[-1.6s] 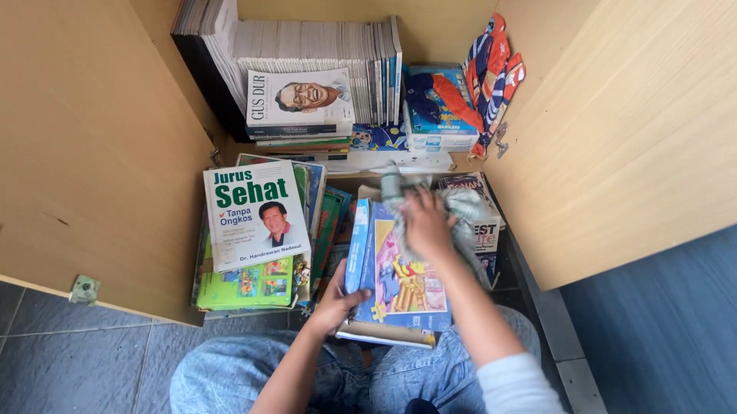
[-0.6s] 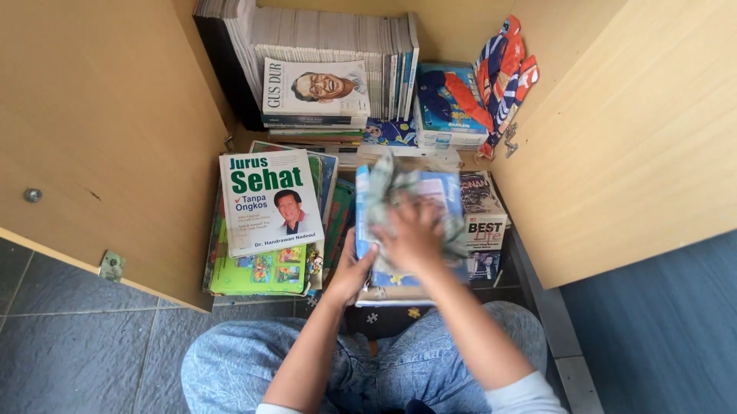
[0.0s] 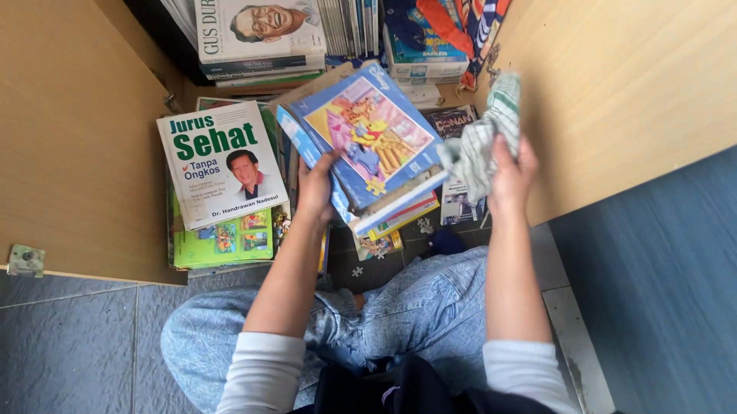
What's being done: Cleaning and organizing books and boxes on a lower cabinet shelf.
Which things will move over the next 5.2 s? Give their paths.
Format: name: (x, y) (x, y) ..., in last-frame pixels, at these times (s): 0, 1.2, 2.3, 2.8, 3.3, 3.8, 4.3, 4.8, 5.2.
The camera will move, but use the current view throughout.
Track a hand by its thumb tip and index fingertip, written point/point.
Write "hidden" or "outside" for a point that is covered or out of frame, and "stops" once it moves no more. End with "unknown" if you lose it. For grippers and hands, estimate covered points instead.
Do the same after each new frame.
blue Winnie the Pooh puzzle box: (366, 144) (347, 134) (333, 135) (325, 134) (333, 144) (340, 149) (338, 148) (339, 147) (345, 144)
green and white checked cloth: (481, 144) (469, 156) stops
small picture-covered cassette case: (378, 245) (378, 245) (378, 245) (378, 245) (378, 245) (363, 252) (363, 254) (473, 253) (495, 238)
left hand: (336, 155)/(328, 145) (322, 149)/(309, 136) (308, 153)/(298, 144) (299, 152)/(297, 146) (307, 160)/(305, 153) (314, 168)/(309, 161) (313, 171)/(311, 164) (315, 169)/(315, 162) (320, 168)/(313, 157)
right hand: (491, 143)/(492, 132) (387, 254)/(392, 251) (394, 243)/(394, 240) (384, 237)/(382, 220) (358, 272)/(349, 263) (362, 261)/(393, 243) (386, 250)/(389, 250) (485, 224)/(480, 223) (438, 234)/(439, 227)

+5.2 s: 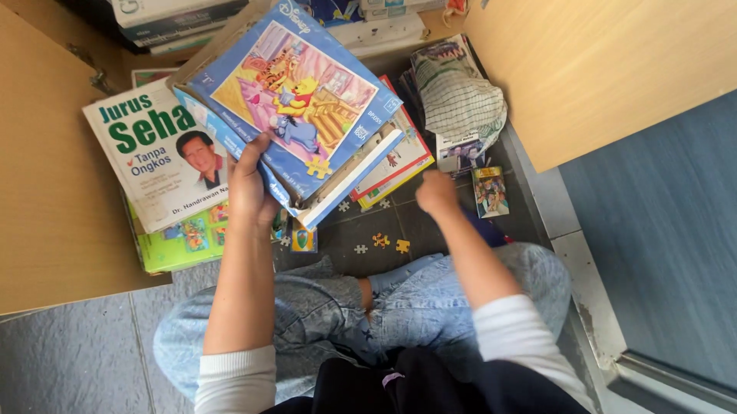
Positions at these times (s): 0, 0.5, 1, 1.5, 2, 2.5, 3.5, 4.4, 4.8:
blue Winnie the Pooh puzzle box: (290, 103) (267, 113) (265, 120) (266, 120) (267, 121) (269, 123) (278, 123) (298, 129) (292, 123)
small bunch of jigsaw pieces: (388, 241) (388, 241) (345, 217) (357, 222) (343, 227) (352, 222) (393, 198) (317, 211) (309, 213)
left hand: (263, 139)/(256, 126) (246, 151)/(217, 135) (243, 154)/(232, 138) (245, 157)/(237, 145) (244, 156)/(236, 146) (245, 154)/(236, 144) (257, 156)/(246, 144) (273, 159)/(265, 148) (269, 159)/(260, 147)
right hand: (424, 187)/(425, 180) (394, 249)/(410, 219) (371, 242)/(357, 211) (346, 246)/(349, 214) (350, 243)/(353, 214) (379, 247)/(347, 221) (386, 197)/(398, 197) (360, 209)/(348, 203) (362, 215)/(344, 204)

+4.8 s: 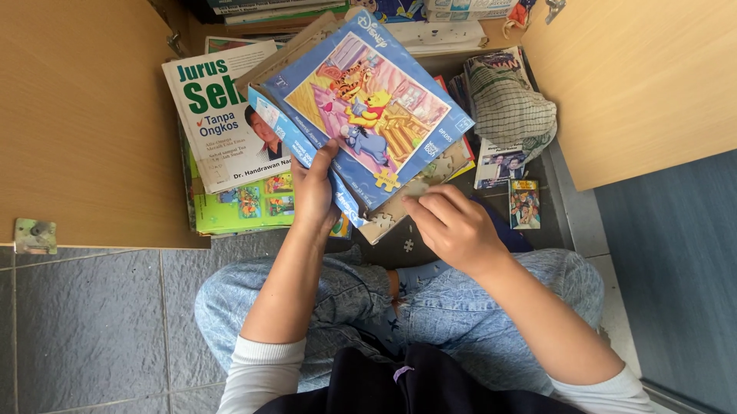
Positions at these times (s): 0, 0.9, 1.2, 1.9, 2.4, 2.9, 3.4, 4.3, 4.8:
blue Winnie the Pooh puzzle box: (360, 115) (373, 119) (382, 123) (347, 106) (338, 107) (359, 111) (367, 120) (386, 127) outside
single grey jigsaw piece: (409, 245) (409, 245) (409, 245) (409, 245) (403, 239) (410, 190) hidden hidden hidden
left hand: (333, 145)/(324, 133) (335, 150)/(326, 135) (351, 156)/(338, 142) (317, 144)/(302, 132) (311, 143)/(300, 133) (330, 147)/(318, 133) (340, 150)/(329, 135) (359, 153)/(347, 138) (439, 24)/outside
right hand: (420, 213)/(408, 200) (418, 228)/(427, 213) (445, 208)/(434, 196) (428, 238)/(425, 217) (404, 250)/(400, 248) (426, 200)/(417, 190) (421, 202)/(419, 194) (437, 187)/(441, 161) (461, 58)/(478, 45)

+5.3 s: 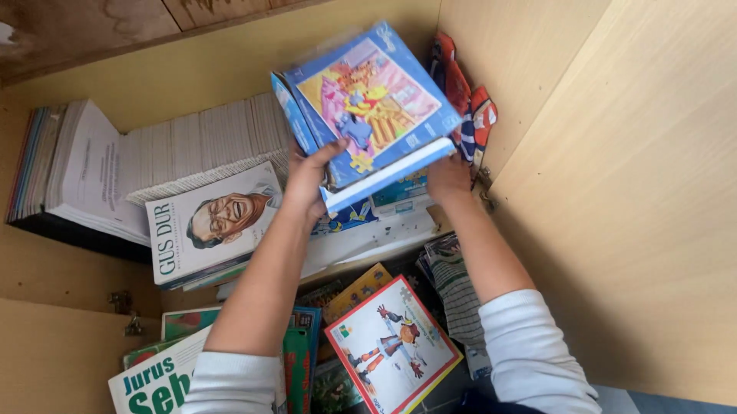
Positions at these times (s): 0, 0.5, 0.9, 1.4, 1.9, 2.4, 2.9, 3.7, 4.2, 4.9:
blue Winnie the Pooh puzzle box: (368, 109) (377, 149) (403, 145) (401, 135) (397, 150) stops
green and white checked cloth: (458, 299) (458, 299) (458, 299) (458, 299) (458, 299) (458, 299) (484, 321) (418, 344) (450, 375) (413, 344)
red-edged scarecrow game box: (393, 347) (393, 347) (393, 347) (393, 347) (393, 347) (383, 312) (394, 347) (392, 312) (394, 337) (397, 337)
orange and navy patterned fabric: (463, 98) (452, 92) (455, 75) (455, 81) (438, 117) stops
left hand: (343, 146)/(322, 129) (364, 173)/(330, 148) (389, 164)/(356, 154) (402, 191)/(367, 153) (403, 262)/(374, 228) (372, 376)/(360, 364) (360, 404)/(361, 390) (365, 390)/(371, 372) (369, 380)/(360, 370) outside
right hand: (428, 172)/(435, 151) (485, 92)/(450, 112) (442, 127)/(451, 108) (447, 143)/(450, 119) (447, 191)/(443, 169) (530, 359)/(530, 342) (459, 368)/(464, 356) (363, 357)/(366, 328) (455, 328)/(460, 324) outside

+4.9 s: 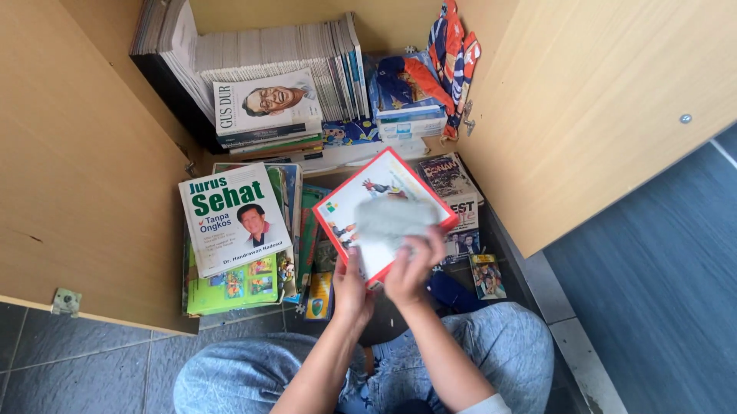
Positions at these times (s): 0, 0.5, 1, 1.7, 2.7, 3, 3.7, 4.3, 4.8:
green and white checked cloth: (395, 221) (410, 225) (397, 304) stops
red-edged scarecrow game box: (383, 215) (399, 294) (363, 171) (400, 92) (422, 58) (416, 86) stops
yellow Poldy's snap game box: (383, 254) (383, 254) (383, 254) (383, 254) (383, 254) (383, 254) (380, 223) (326, 149) (252, 195)
orange cartoon-printed box: (360, 193) (360, 193) (360, 193) (360, 193) (360, 193) (360, 193) (360, 187) (308, 91) (240, 146)
orange and navy patterned fabric: (440, 69) (440, 69) (440, 69) (456, 37) (458, 93) stops
left hand: (350, 253)/(348, 241) (349, 269)/(363, 272) (322, 183)/(324, 187) (373, 92)/(369, 96) (417, 96)/(393, 68) (394, 109)/(379, 97) (372, 252)/(369, 253) (288, 196)/(306, 194) (218, 241)/(223, 237)
right hand: (403, 247)/(409, 237) (455, 205)/(451, 189) (406, 167)/(409, 151) (450, 80)/(451, 76) (455, 88)/(465, 67) (456, 115)/(461, 92) (463, 254)/(461, 258) (435, 274)/(433, 273) (389, 258)/(391, 248)

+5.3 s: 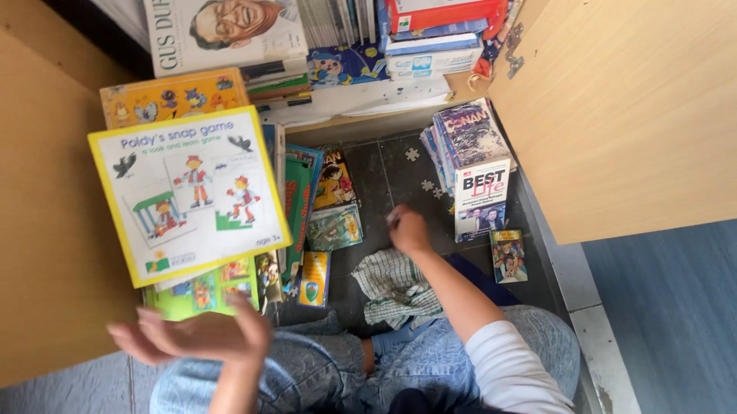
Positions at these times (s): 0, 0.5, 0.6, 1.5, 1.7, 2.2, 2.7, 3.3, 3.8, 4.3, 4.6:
handful of jigsaw pieces: (430, 186) (412, 190) (411, 194) (412, 221) (416, 212) (399, 216) (398, 219) (414, 177) (389, 202) (371, 243) hidden
left hand: (238, 282)/(170, 291) (404, 180)/(408, 155) (409, 180)/(413, 154) (410, 227)/(422, 179) (401, 212)/(411, 198) (391, 222)/(390, 208) (394, 225)/(397, 212) (400, 168)/(405, 169) (373, 187)/(387, 193) (253, 253)/(208, 228) (157, 277)/(116, 259)
right hand: (392, 224)/(393, 215) (415, 216)/(426, 199) (423, 218)/(444, 202) (422, 224)/(419, 220) (427, 215)/(426, 210) (404, 226)/(410, 200) (400, 228)/(405, 211) (428, 174)/(425, 173) (398, 187)/(395, 172) (368, 214)/(356, 216) (281, 232)/(292, 238)

